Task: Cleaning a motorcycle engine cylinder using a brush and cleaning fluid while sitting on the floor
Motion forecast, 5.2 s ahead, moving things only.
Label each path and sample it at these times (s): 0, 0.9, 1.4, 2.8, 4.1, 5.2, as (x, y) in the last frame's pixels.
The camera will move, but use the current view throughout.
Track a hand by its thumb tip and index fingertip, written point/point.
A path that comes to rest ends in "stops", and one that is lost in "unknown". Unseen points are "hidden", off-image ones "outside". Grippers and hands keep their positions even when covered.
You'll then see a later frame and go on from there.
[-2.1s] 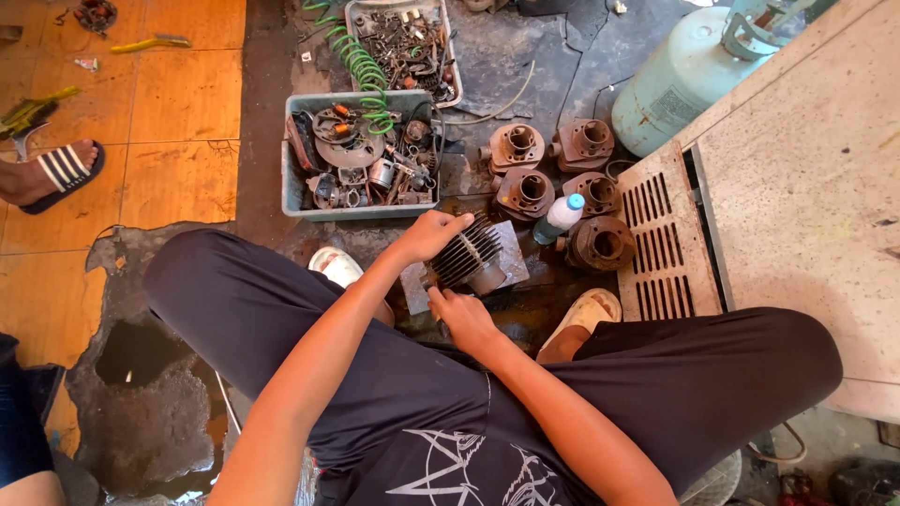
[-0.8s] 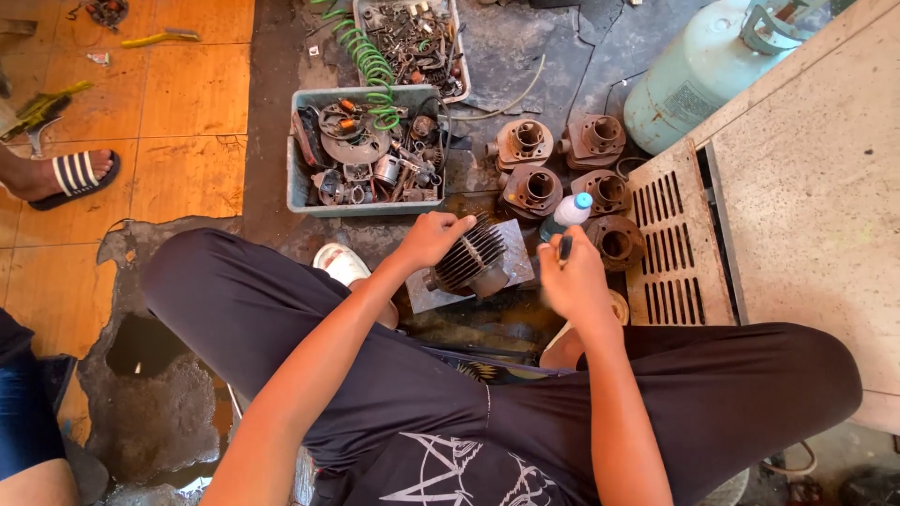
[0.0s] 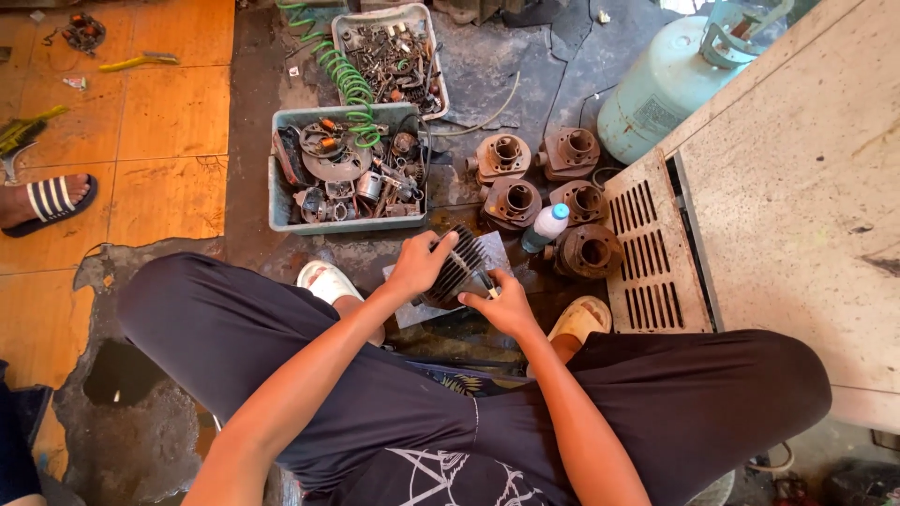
small yellow-handled brush: (488, 285) (489, 274) (491, 280) (484, 252) (510, 241) (438, 195)
plastic bottle with blue cap: (546, 228) (546, 228) (546, 228) (546, 228) (546, 228) (557, 213)
left hand: (454, 235)/(444, 252) (441, 228)/(430, 246) (455, 236)/(441, 257) (463, 269)/(442, 232) (487, 264)/(483, 241) (446, 215)/(443, 225)
right hand: (462, 294)/(482, 277) (468, 271)/(482, 268) (466, 279)/(487, 286) (475, 256)/(470, 270) (484, 233)/(502, 244) (534, 215)/(578, 221)

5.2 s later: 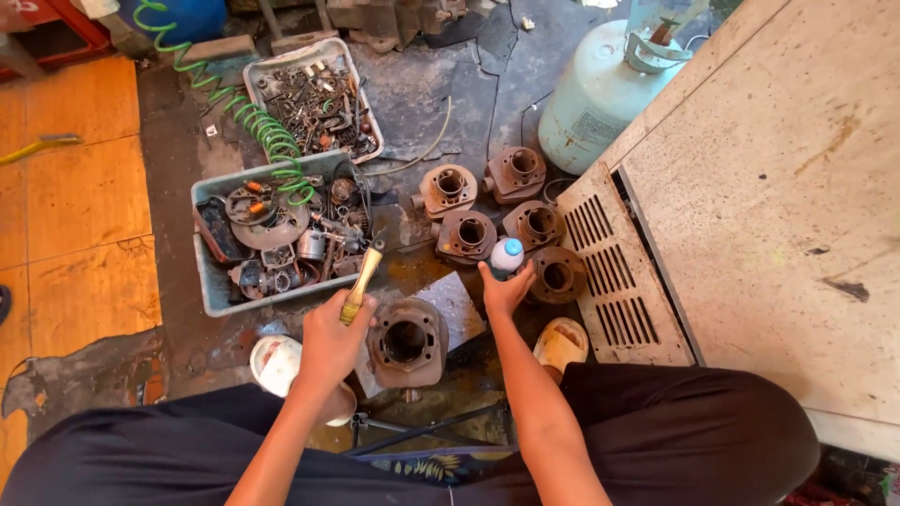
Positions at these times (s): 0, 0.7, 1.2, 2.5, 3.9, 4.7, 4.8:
small yellow-handled brush: (361, 282) (351, 284) (340, 285) (372, 299) (369, 291) stops
plastic bottle with blue cap: (505, 259) (528, 222) (514, 287) (488, 354) (481, 339) (514, 351) (514, 358)
left hand: (373, 305)/(372, 314) (359, 304)/(361, 311) (347, 310)/(347, 314) (369, 325)/(371, 330) (365, 318)/(360, 314) (365, 314)/(354, 300) (365, 314)/(355, 299)
right hand: (483, 262)/(529, 260) (514, 201)/(534, 187) (495, 262)/(508, 242) (464, 373)/(465, 336) (466, 348)/(468, 315) (504, 362)/(492, 322) (501, 372)/(487, 330)

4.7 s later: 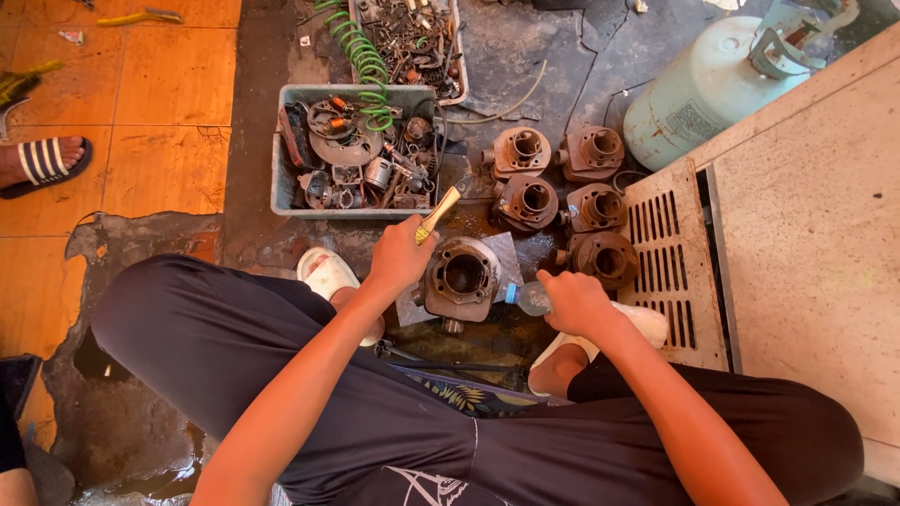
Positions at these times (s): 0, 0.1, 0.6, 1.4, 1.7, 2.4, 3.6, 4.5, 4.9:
small yellow-handled brush: (439, 212) (441, 212) (441, 213) (444, 213) (441, 215) (449, 215) (506, 306) (473, 331) (468, 330)
plastic bottle with blue cap: (565, 305) (564, 311) (526, 340) (578, 256) (571, 236) (552, 263) (554, 278) stops
left hand: (432, 236)/(422, 223) (433, 236)/(423, 222) (436, 237)/(427, 226) (437, 236)/(434, 234) (438, 240)/(432, 240) (445, 240)/(437, 240) (461, 264)/(464, 238) (451, 261)/(442, 232) (454, 265)/(446, 233)
right hand: (553, 314)/(547, 274) (547, 322)/(541, 281) (508, 340)/(509, 303) (561, 258)/(583, 237) (556, 226)/(585, 227) (538, 258)/(572, 254) (504, 311)/(500, 307) (465, 326)/(470, 338) (460, 325)/(461, 341)

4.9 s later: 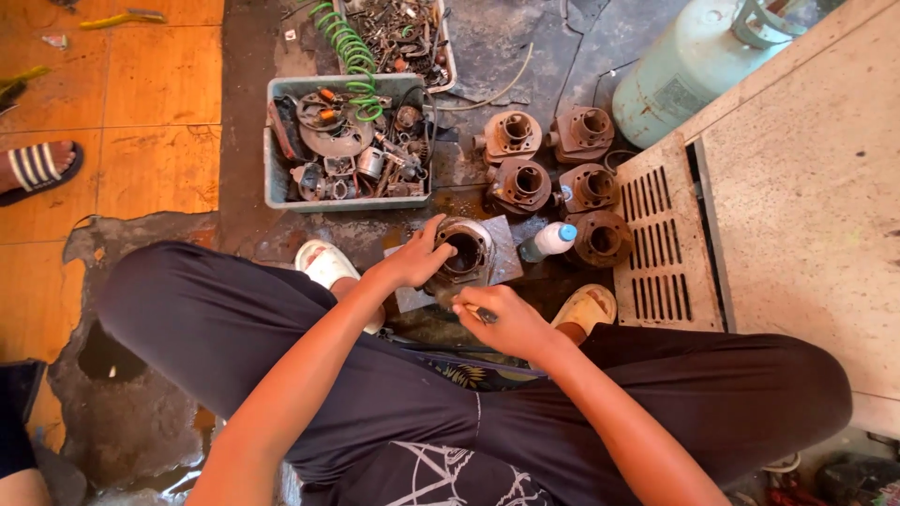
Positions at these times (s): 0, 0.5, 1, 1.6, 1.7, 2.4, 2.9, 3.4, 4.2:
small yellow-handled brush: (467, 306) (474, 306) (454, 303) (439, 314) (444, 312) (487, 299) (512, 243) (513, 237) (431, 204)
left hand: (449, 247)/(440, 218) (451, 249)/(442, 217) (453, 247)/(443, 216) (450, 256)/(447, 232) (450, 255)/(447, 231) (450, 249)/(447, 224) (456, 247)/(426, 227) (454, 248)/(433, 229) (468, 288)/(427, 246)
right hand: (459, 301)/(460, 317) (475, 304)/(486, 316) (453, 304)/(449, 309) (431, 309)/(417, 297) (435, 311)/(428, 310) (472, 300)/(478, 310) (512, 241)/(505, 246) (507, 234)/(500, 241) (430, 206)/(434, 201)

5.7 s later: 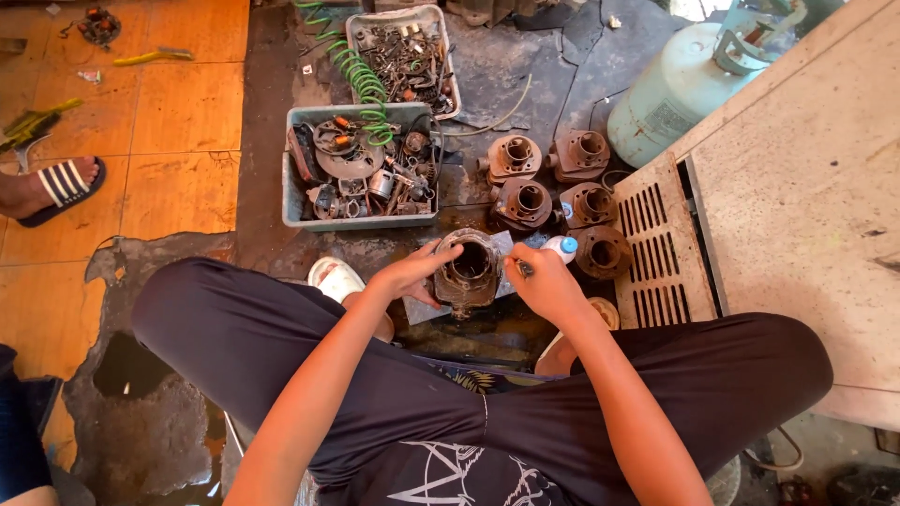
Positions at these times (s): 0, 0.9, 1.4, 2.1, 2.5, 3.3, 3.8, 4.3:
small yellow-handled brush: (519, 264) (536, 253) (525, 274) (524, 244) (464, 204) (479, 302) (499, 286) (474, 295)
left hand: (467, 243)/(441, 243) (463, 261)/(439, 241) (464, 262)/(438, 241) (465, 263)/(438, 240) (494, 287)/(433, 244) (440, 235)/(432, 249) (443, 248)/(435, 243) (440, 249)/(436, 242)
right hand: (509, 261)/(511, 269) (533, 251)/(523, 253) (521, 272)/(516, 284) (522, 241)/(512, 247) (460, 211)/(465, 213) (475, 312)/(480, 317) (486, 281)/(494, 286) (468, 298)/(465, 300)

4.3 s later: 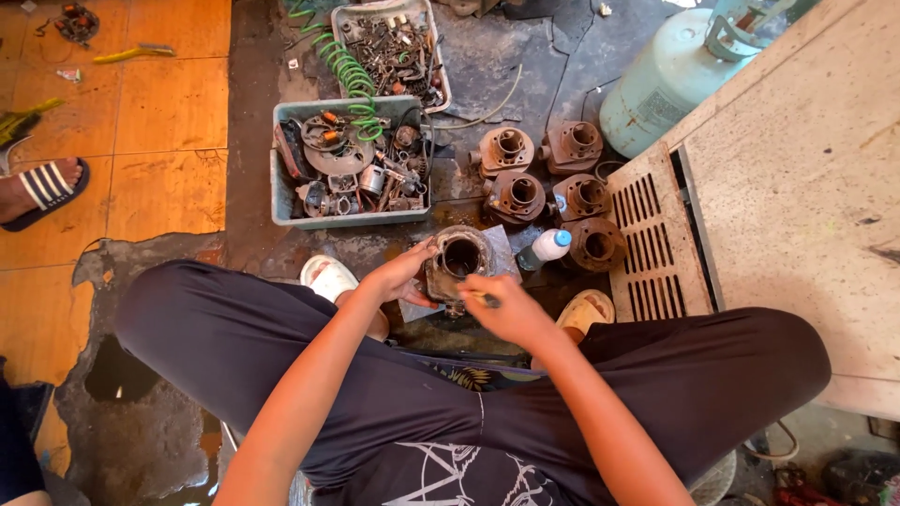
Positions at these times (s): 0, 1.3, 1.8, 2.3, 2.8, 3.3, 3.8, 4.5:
small yellow-handled brush: (471, 295) (479, 227) (447, 287) (465, 309) (497, 288) (476, 310) (488, 316) (455, 328)
left hand: (436, 248)/(431, 240) (420, 228)/(428, 243) (417, 226)/(426, 245) (418, 224)/(431, 242) (464, 253)/(430, 243) stops
right hand: (464, 298)/(462, 301) (472, 221)/(485, 238) (439, 285)/(444, 299) (459, 315)/(471, 319) (484, 292)/(487, 297) (475, 314)/(476, 316) (484, 313)/(476, 318) (454, 352)/(459, 345)

